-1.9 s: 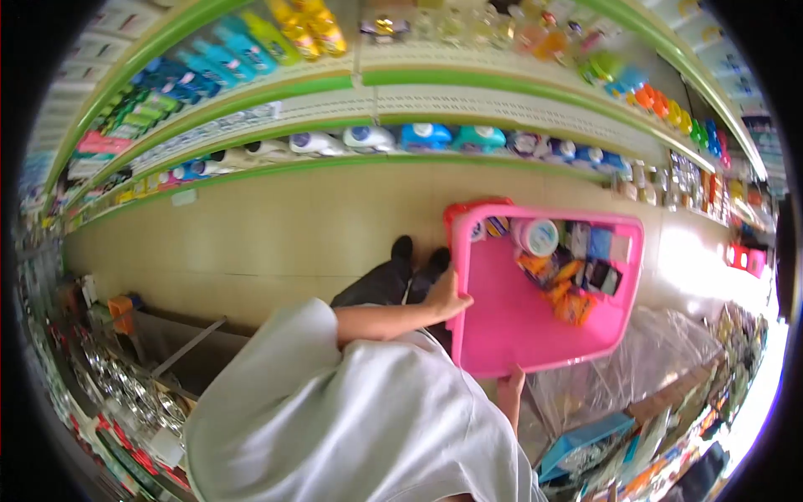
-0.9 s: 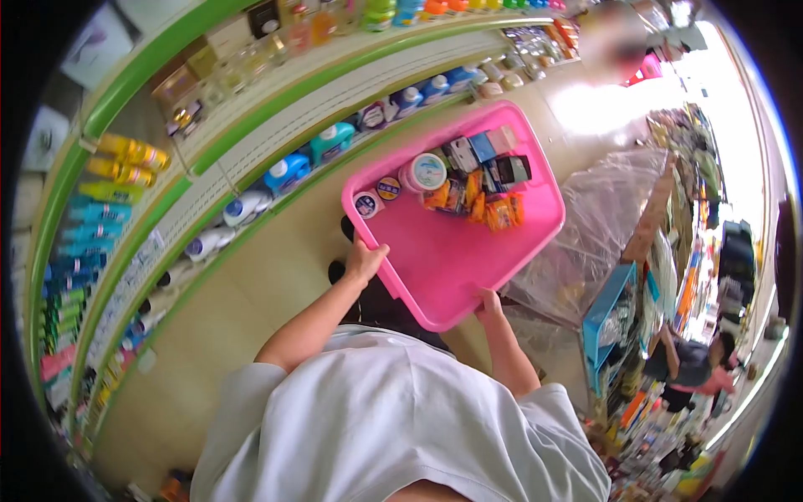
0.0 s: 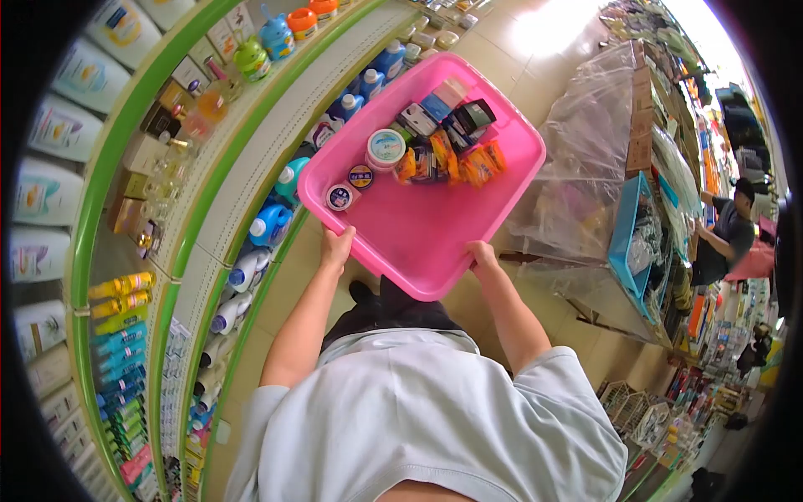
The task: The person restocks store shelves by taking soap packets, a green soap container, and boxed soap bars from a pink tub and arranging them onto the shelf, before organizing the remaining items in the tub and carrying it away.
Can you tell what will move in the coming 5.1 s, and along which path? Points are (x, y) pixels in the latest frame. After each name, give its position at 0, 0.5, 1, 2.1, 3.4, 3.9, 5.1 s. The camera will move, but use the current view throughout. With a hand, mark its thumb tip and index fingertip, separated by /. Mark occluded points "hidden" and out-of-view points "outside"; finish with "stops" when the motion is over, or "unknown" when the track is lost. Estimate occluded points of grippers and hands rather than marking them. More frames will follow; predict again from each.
left hand: (351, 228)/(334, 214) (350, 228)/(336, 217) (342, 232)/(328, 218) (369, 253)/(322, 244) (468, 173)/(453, 188) (454, 159)/(458, 168) (446, 171)/(452, 172)
right hand: (464, 247)/(465, 245) (465, 247)/(467, 245) (457, 256)/(458, 253) (477, 256)/(488, 254) (481, 174)/(487, 145) (475, 180)/(479, 150) (471, 188)/(463, 163)

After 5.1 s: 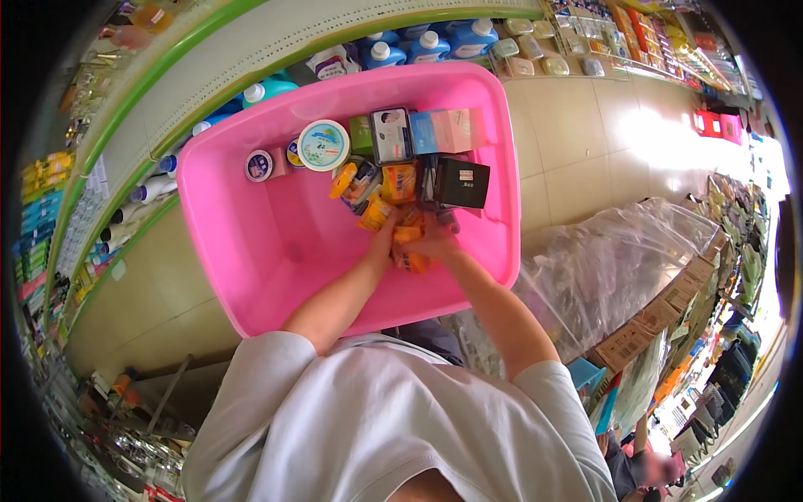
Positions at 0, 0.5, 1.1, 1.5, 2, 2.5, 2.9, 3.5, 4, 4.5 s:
orange soap packet: (374, 213) (352, 224) (301, 239) (246, 257) (244, 281) (102, 375) (95, 355) (94, 209) (101, 181) (108, 157)
left hand: (390, 209)/(403, 212) (373, 231)/(385, 229) (324, 253)/(336, 241) (280, 281)/(281, 251) (282, 316)/(279, 276) (122, 400)/(122, 378) (99, 367)/(104, 346) (95, 204)/(102, 196) (104, 150)/(115, 142) (113, 166)/(116, 157)
right hand: (401, 250)/(424, 212) (388, 278)/(415, 230) (349, 314)/(369, 250) (326, 341)/(333, 274) (343, 381)/(368, 309) (174, 438)/(147, 409) (128, 398)/(106, 360) (97, 226)/(100, 197) (130, 116)/(131, 107) (142, 111)/(147, 92)

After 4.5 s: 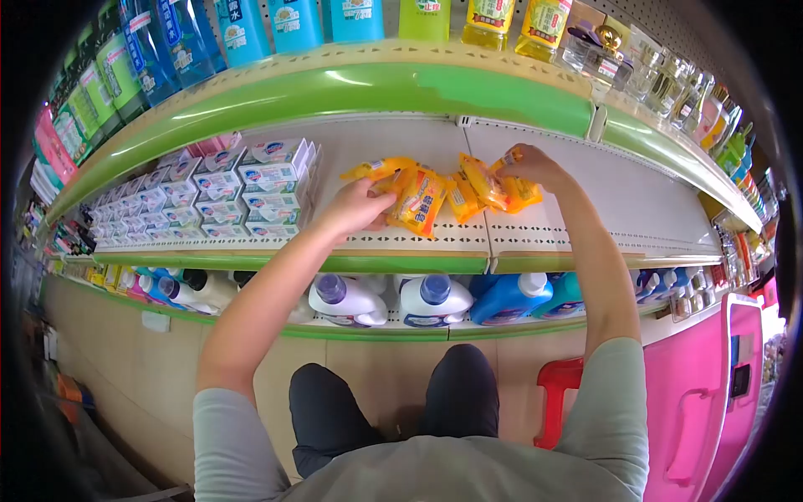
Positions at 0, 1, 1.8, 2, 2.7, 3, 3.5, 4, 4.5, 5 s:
orange soap packet: (379, 169) (343, 207) (355, 204) (342, 215) (345, 219) (338, 218) (341, 218) (337, 217) stops
orange soap packet: (418, 201) (399, 223) (399, 223) (396, 218) (368, 157) (338, 172) (346, 180) (351, 170) (337, 181) (340, 177)
orange soap packet: (483, 182) hidden hidden hidden (453, 200) stops
orange soap packet: (508, 193) (484, 176) stops
left hand: (395, 193)/(388, 189) (374, 259)/(375, 243) (362, 256)/(355, 229) (364, 229)/(343, 188) (391, 262)/(386, 222) (387, 266)/(377, 227) (385, 271)/(380, 234) (389, 258)/(378, 223) (378, 262)/(354, 220) (390, 257)/(375, 222)
right hand: (502, 176)/(509, 160) (341, 191)/(353, 188) (364, 206)/(376, 206) (404, 212)/(396, 190) (384, 188)/(386, 145) (353, 189)/(350, 150) (371, 178)/(358, 153) (347, 178)/(356, 147) (366, 195)/(356, 171) (362, 193)/(351, 161)

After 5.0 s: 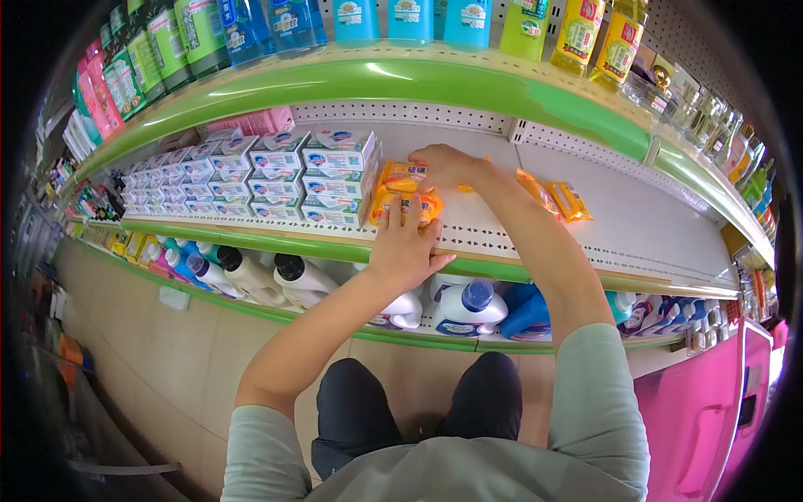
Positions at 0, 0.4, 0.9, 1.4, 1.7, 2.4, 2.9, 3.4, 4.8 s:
orange soap packet: (465, 187) (465, 187) (473, 154) (483, 218) (482, 220) (492, 219) (477, 221) (470, 221) (470, 221)
orange soap packet: (515, 209) (515, 209) (515, 209) (513, 208) (512, 208) (509, 207) (487, 184) (474, 181) (398, 180)
left hand: (448, 256)/(437, 221) (456, 264)/(452, 223) (467, 289)/(474, 249) (457, 294)/(463, 265) (457, 294)/(465, 263) (479, 241)/(483, 206) (470, 254)/(485, 231) (474, 293)/(489, 258) (363, 380)/(318, 376)
right hand: (423, 193)/(412, 161) (460, 143)/(455, 120) (475, 173)/(457, 132) (492, 237)/(494, 191) (493, 234)/(494, 193) (515, 225)/(515, 192) (511, 183)/(497, 174) (485, 202)/(479, 167) (412, 204)/(406, 157)

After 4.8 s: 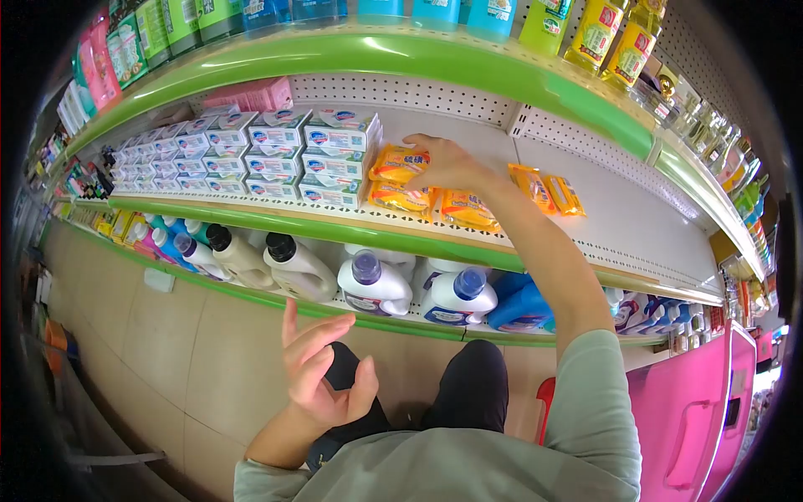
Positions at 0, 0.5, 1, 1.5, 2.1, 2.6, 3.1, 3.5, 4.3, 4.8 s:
orange soap packet: (532, 188) (532, 188) (528, 186) (476, 168) (476, 174) (477, 177) (477, 177) (477, 177) hidden hidden
orange soap packet: (563, 195) (563, 195) (563, 195) (563, 195) (563, 195) (558, 192) (512, 162) (485, 161) (474, 174) (468, 176)
left hand: (367, 362)/(326, 355) (361, 347)/(351, 326) (475, 236)/(486, 215) (496, 274)/(497, 240) (489, 271)/(490, 236) (482, 273)/(489, 236) (473, 307)/(494, 277) (454, 326)/(473, 299) (447, 314)/(458, 279) (497, 279)/(487, 230)
right hand: (413, 187)/(409, 141) (481, 212)/(472, 159) (527, 186)/(547, 174) (486, 189)/(480, 150) (484, 190)/(476, 162) (550, 202)/(573, 190) (523, 149)/(505, 142) (484, 157)/(481, 155) (483, 196)/(474, 158) (478, 200)/(465, 156)

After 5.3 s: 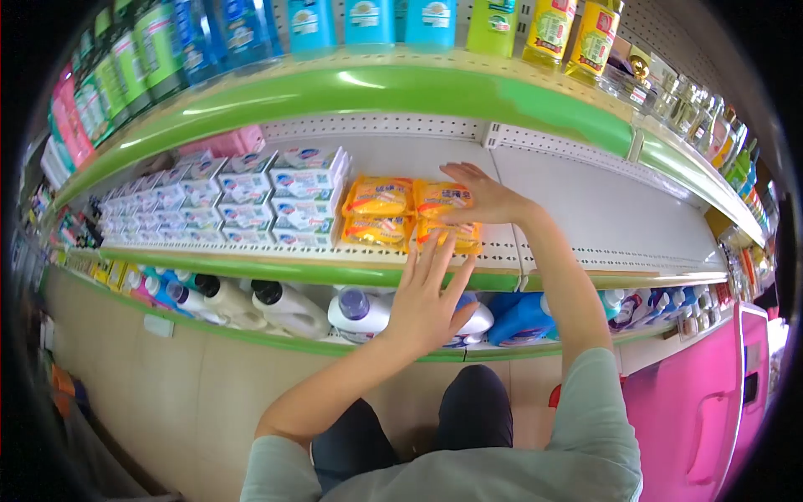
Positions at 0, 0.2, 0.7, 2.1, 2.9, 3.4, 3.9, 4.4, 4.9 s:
orange soap packet: hidden hidden hidden (714, 393) hidden hidden hidden hidden (517, 219)
orange soap packet: hidden hidden hidden (719, 398) hidden hidden hidden hidden (551, 247)
left hand: (475, 306)/(473, 261) (505, 296)/(518, 268) outside/(704, 467) (706, 401)/(698, 382) unknown
right hand: (448, 221)/(446, 169) (478, 176)/(483, 158) outside/(592, 457) (707, 410)/(711, 397) unknown

